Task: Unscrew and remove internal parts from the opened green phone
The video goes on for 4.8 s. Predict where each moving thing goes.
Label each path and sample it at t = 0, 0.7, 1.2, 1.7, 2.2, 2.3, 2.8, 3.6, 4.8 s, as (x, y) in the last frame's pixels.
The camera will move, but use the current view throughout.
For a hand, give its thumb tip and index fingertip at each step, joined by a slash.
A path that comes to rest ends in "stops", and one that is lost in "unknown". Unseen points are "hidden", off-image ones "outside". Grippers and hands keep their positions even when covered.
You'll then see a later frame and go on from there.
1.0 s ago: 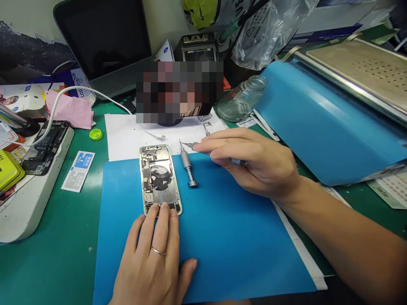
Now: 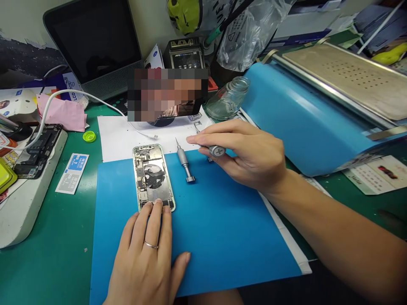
gray precision screwdriver with ringed grip: (212, 149) (205, 175) (205, 174) (198, 175) (197, 177) (198, 177) (199, 174) (214, 164) (212, 193)
left hand: (184, 248)/(171, 209) (186, 245)/(171, 209) (184, 246)/(174, 209) (184, 245)/(176, 209) (184, 245)/(176, 209) (184, 245)/(176, 210) (182, 245)/(175, 210) (178, 246)/(168, 207) (169, 224)/(168, 214)
right hand: (205, 148)/(188, 144) (193, 182)/(191, 163) (190, 185)/(198, 150) (187, 185)/(188, 152) (187, 188)/(183, 156) (187, 187)/(184, 155) (188, 186)/(191, 151) (197, 174)/(223, 138) (197, 203)/(225, 171)

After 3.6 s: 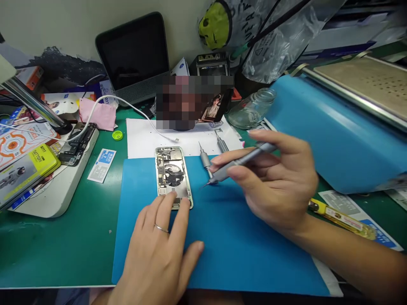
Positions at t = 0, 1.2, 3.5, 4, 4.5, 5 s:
gray precision screwdriver with ringed grip: (242, 161) (239, 184) hidden hidden (237, 183) (233, 172)
left hand: (197, 236)/(189, 201) (188, 217)/(187, 207) (194, 215)/(196, 218) (194, 216)/(197, 217) (195, 216)/(196, 210) (192, 219)/(192, 201)
right hand: (222, 171)/(254, 137) (223, 194)/(256, 163) unknown

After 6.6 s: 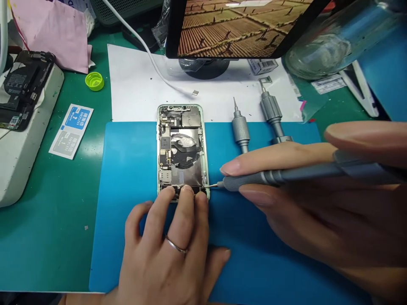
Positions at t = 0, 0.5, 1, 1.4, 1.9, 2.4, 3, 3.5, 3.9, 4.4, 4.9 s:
gray precision screwdriver with ringed grip: hidden hidden hidden hidden hidden (274, 192) hidden (278, 193) (278, 194) (264, 192) (257, 195)

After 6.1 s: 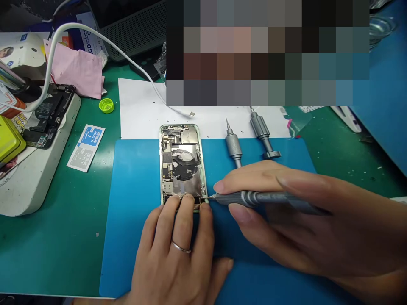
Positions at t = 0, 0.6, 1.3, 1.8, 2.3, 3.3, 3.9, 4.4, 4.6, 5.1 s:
gray precision screwdriver with ringed grip: (261, 199) (260, 197) (260, 194) (263, 198) (271, 197) (293, 185) (294, 183) hidden (298, 168) (267, 176)
left hand: (228, 248)/(209, 206) (226, 251)/(207, 207) (224, 246)/(202, 206) (225, 247)/(201, 206) (221, 248)/(203, 207) (196, 217)/(201, 204) (194, 217)/(203, 201) (196, 211)/(195, 189) (199, 211)/(198, 188) (196, 209)/(198, 200)

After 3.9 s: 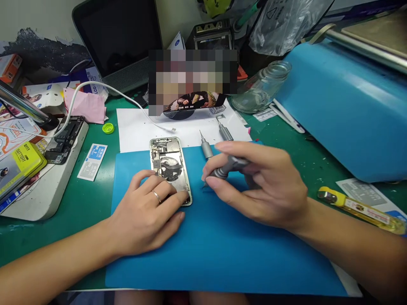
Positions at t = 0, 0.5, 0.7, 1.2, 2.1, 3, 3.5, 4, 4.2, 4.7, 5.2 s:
gray precision screwdriver with ringed grip: (225, 168) (213, 153) (217, 157) (206, 164) (208, 174) (207, 174) (207, 175) (209, 173) (215, 171) (210, 176) (204, 188)
left hand: (181, 209)/(187, 196) (180, 201)/(179, 185) (182, 201)/(181, 184) (180, 199)/(181, 193) (179, 202)/(179, 201) (180, 203)/(180, 201) (181, 202)/(180, 201) (183, 206)/(180, 190) (179, 204)/(180, 188) (169, 189)/(180, 191) (171, 191)/(180, 194)
right hand: (206, 176)/(209, 142) (196, 158)/(206, 121) (203, 162)/(220, 125) (194, 174)/(206, 136) (188, 185)/(215, 145) (188, 184)/(212, 144) (189, 184)/(213, 146) (192, 182)/(218, 143) (200, 179)/(225, 139) (195, 181)/(210, 132) (189, 188)/(193, 149)

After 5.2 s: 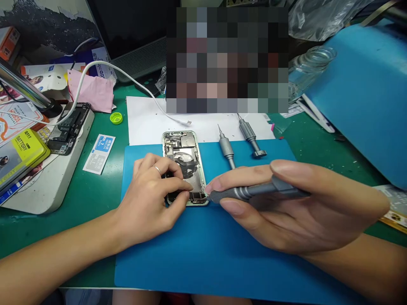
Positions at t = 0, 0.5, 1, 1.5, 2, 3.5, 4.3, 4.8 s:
gray precision screwdriver with ringed grip: (251, 192) (242, 180) (237, 180) (233, 183) (226, 187) (218, 202) (210, 206) (209, 203)
left hand: (186, 189)/(196, 193) (186, 190)/(194, 196) (186, 190)/(193, 196) (188, 191)/(195, 196) (187, 190)/(193, 196) (186, 190)/(191, 199) (185, 190)/(189, 201) (183, 188)/(185, 204)

